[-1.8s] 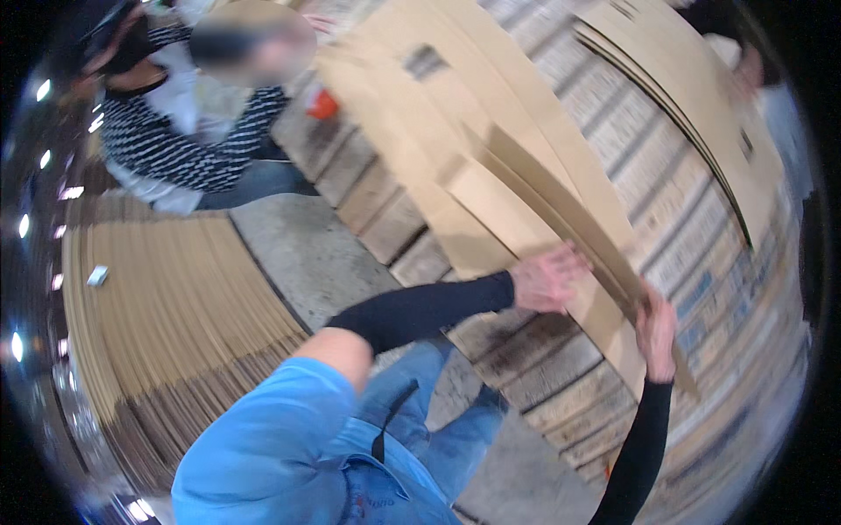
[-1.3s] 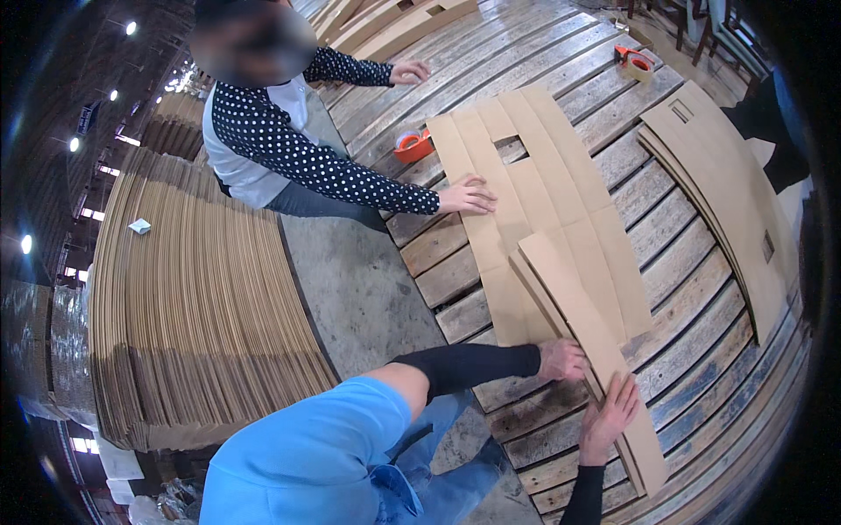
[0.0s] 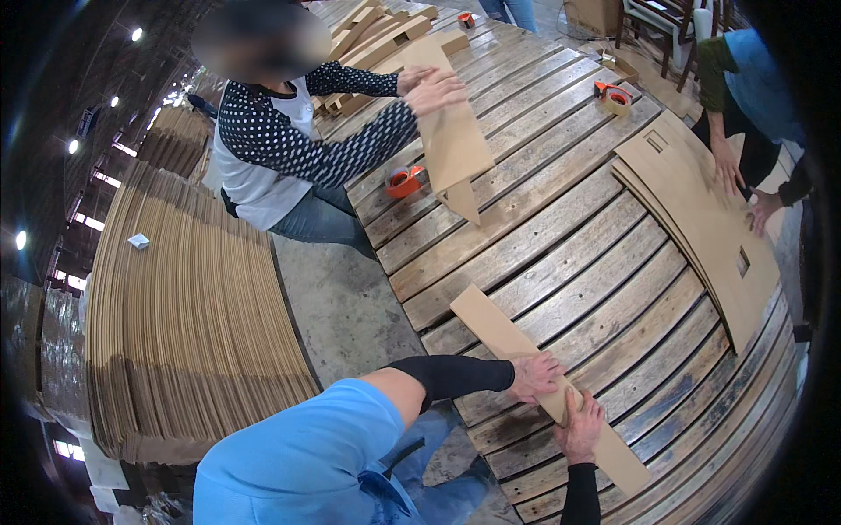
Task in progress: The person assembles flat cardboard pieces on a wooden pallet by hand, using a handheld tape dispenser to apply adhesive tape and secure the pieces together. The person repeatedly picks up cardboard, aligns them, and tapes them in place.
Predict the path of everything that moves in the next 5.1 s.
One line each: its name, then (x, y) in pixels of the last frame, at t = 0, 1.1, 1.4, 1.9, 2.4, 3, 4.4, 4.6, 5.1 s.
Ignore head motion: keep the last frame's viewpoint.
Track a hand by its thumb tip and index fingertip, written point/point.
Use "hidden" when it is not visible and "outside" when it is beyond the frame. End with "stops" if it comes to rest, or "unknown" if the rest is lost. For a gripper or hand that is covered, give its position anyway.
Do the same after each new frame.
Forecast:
right hand: (556, 431)/(570, 390) (561, 432)/(576, 389) (558, 430)/(574, 389) (557, 429)/(575, 390) (559, 427)/(575, 390) (440, 397)/(450, 382) (352, 398)/(353, 385) (363, 484)/(366, 467) (403, 461)/(434, 461)

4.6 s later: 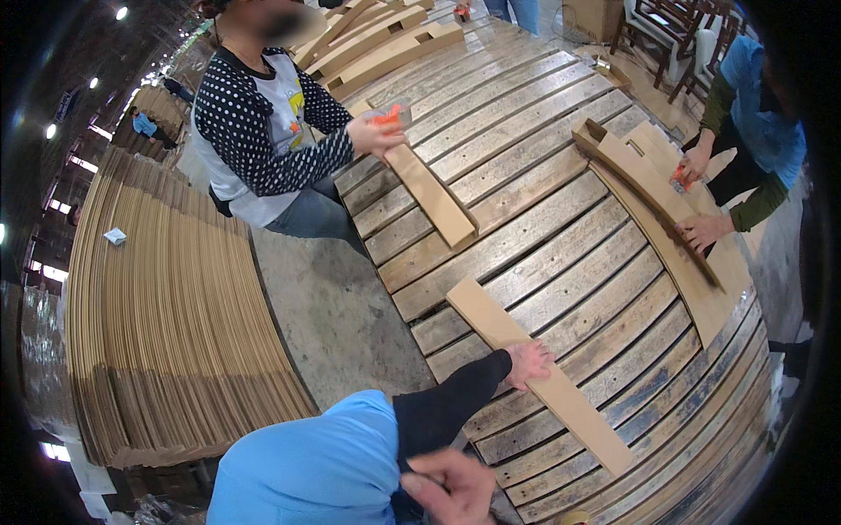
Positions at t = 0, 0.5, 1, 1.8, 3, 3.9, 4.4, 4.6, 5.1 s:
creased cardboard piece with cutouts: (541, 371) (540, 375) (541, 373) (545, 379) (562, 393) (563, 393) (562, 396) (559, 393) (563, 400)
orange tape dispenser: (574, 520) (574, 520) (574, 520) (574, 520) (589, 420) (566, 431) (571, 401) (571, 401) (559, 437)
left hand: (523, 392)/(539, 375) (520, 390)/(537, 372) (522, 390)/(537, 373) (518, 389)/(530, 369) (535, 401)/(532, 390) (547, 401)/(565, 394) (541, 400)/(551, 376) (534, 403)/(543, 380) (544, 406)/(547, 381)
right hand: (395, 481)/(397, 466) (414, 454)/(443, 452) (444, 451)/(462, 440) (500, 514)/(504, 503) (584, 431)/(600, 414) (554, 445)/(563, 430) (559, 409)/(566, 396) (556, 412)/(563, 395) (543, 443)/(552, 428)

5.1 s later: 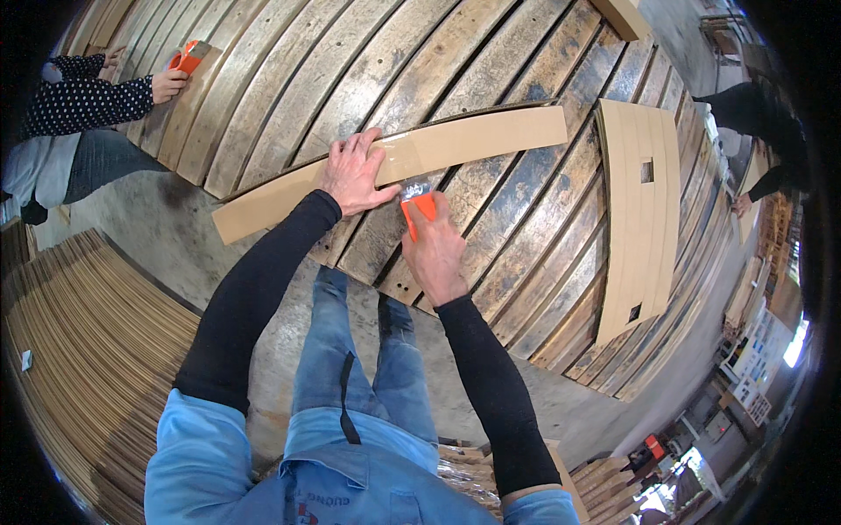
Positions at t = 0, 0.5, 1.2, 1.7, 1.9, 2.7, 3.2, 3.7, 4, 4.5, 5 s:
creased cardboard piece with cutouts: (392, 157) (395, 149) (245, 16) (245, 16) (245, 16) (245, 16) (245, 16) hidden hidden hidden hidden
creased cardboard piece with cutouts: (640, 219) (640, 219) (640, 219) (626, 209) (629, 215) (602, 165) (463, 125) (425, 128) (436, 116) (433, 118) (436, 131)
orange tape dispenser: (419, 210) (434, 218) (531, 314) stops
left hand: (393, 186)/(379, 155) (401, 172)/(399, 142) (371, 196)/(371, 172) (453, 268)/(450, 248) (477, 258)/(472, 244) (487, 196)/(521, 187) (369, 173)/(372, 165) (388, 164)/(394, 149) (400, 177)/(396, 163) (421, 158)/(415, 147) (438, 143)/(445, 117)
right hand: (414, 230)/(413, 205) (428, 230)/(427, 212) (526, 320)/(540, 312) (589, 320)/(591, 324) (580, 322)/(582, 331) (593, 349)/(594, 325) (558, 277)/(557, 257) (483, 203)/(490, 213) (490, 176)/(493, 167) (508, 120)/(513, 118) (494, 180)/(497, 153)

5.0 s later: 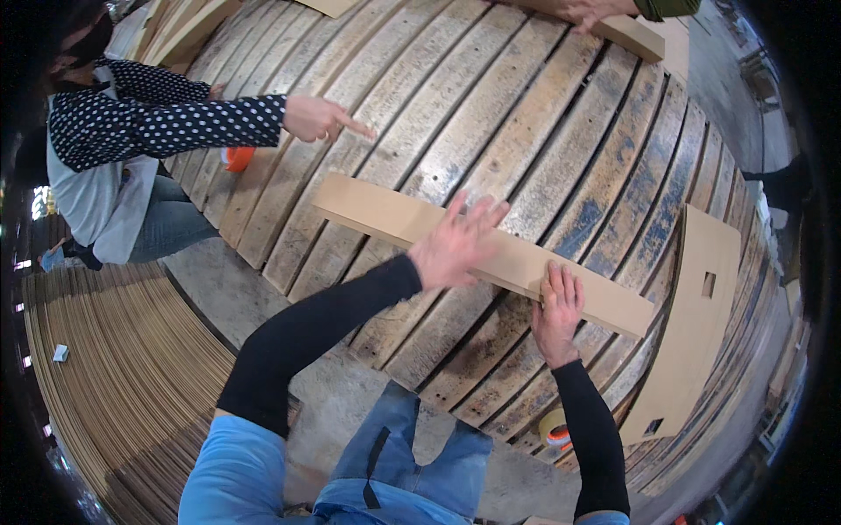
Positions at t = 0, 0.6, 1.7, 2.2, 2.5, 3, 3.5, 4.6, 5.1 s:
creased cardboard piece with cutouts: (486, 252) (492, 258) (531, 302) (521, 302) (518, 304) (522, 307) (522, 285) (521, 278) (352, 163)
orange tape dispenser: (556, 429) hidden (558, 426) (585, 401) (564, 325) (564, 367) (565, 327) (557, 325) (559, 418)
left hand: (486, 271)/(495, 245) (476, 287)/(478, 257) (507, 329)/(498, 309) (512, 326)/(505, 306) (511, 328)/(509, 307) (514, 327)/(511, 308) (521, 295)/(527, 267) (541, 290)/(546, 265) (380, 194)/(369, 158)
right hand: (539, 303)/(543, 280) (392, 77)/(392, 35) (552, 429)/(569, 422) (573, 400)/(594, 373) (553, 321)/(554, 303) (545, 375)/(551, 355) (540, 337)/(547, 314) (540, 332)/(542, 321) (559, 422)/(569, 404)

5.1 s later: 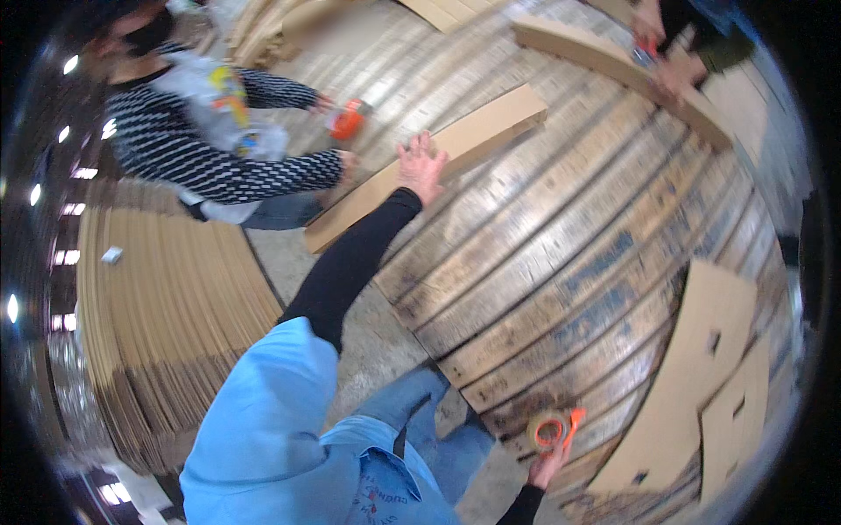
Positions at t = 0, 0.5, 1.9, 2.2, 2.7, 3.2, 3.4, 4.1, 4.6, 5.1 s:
creased cardboard piece with cutouts: (427, 160) (351, 135) hidden hidden hidden hidden hidden hidden hidden hidden
creased cardboard piece with cutouts: (683, 374) (683, 374) (541, 313) (527, 294) (518, 280) (516, 274) (516, 274) (514, 297) (534, 311) (527, 303)
left hand: (445, 190)/(441, 158) (489, 385)/(499, 360) (479, 365)/(497, 343) (470, 350)/(480, 339) (498, 316)/(505, 302) (490, 323)/(489, 314) (495, 319)/(493, 311) (483, 306)/(494, 292) (508, 329)/(509, 313) (522, 329)/(519, 314)
right hand: (554, 437)/(568, 424) (588, 438)/(603, 434) (624, 426)/(627, 414) (610, 413)/(620, 399) (558, 341)/(570, 352) (575, 273)/(597, 239) (570, 275)/(579, 250) (535, 339)/(534, 297) (571, 364)/(597, 343) (558, 422)/(569, 417)

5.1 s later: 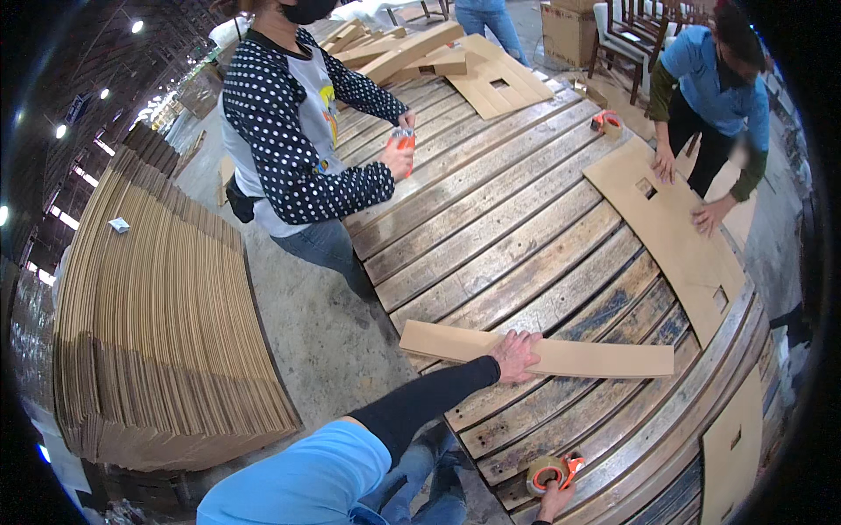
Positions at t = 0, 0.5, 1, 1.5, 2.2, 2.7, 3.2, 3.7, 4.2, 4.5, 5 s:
creased cardboard piece with cutouts: (539, 356) (545, 357) (540, 358) (539, 358) (526, 367) (522, 361) (518, 331) (517, 328) (495, 301) (456, 227) (501, 255)
orange tape dispenser: (553, 474) (572, 432) (552, 351) (551, 408) (543, 384) (527, 413) (520, 356) (515, 367) (548, 461) (544, 489) (566, 507)
left hand: (531, 380)/(530, 366) (529, 378)/(531, 362) (525, 378)/(527, 364) (539, 381)/(557, 362) (521, 388)/(533, 360) (506, 381)/(507, 361) (503, 340)/(509, 329) (517, 359)/(512, 330) (506, 325)/(517, 301) (469, 255)/(472, 229) (516, 451)/(517, 431)
right hand: (551, 483)/(562, 479) (570, 445)/(589, 425) (554, 359)/(556, 353) (534, 411)/(542, 397) (532, 402)/(538, 381) (517, 433)/(524, 411) (511, 382)/(518, 359) (511, 383)/(513, 380) (549, 462)/(563, 445) (554, 487)/(564, 477) (574, 514)/(590, 500)

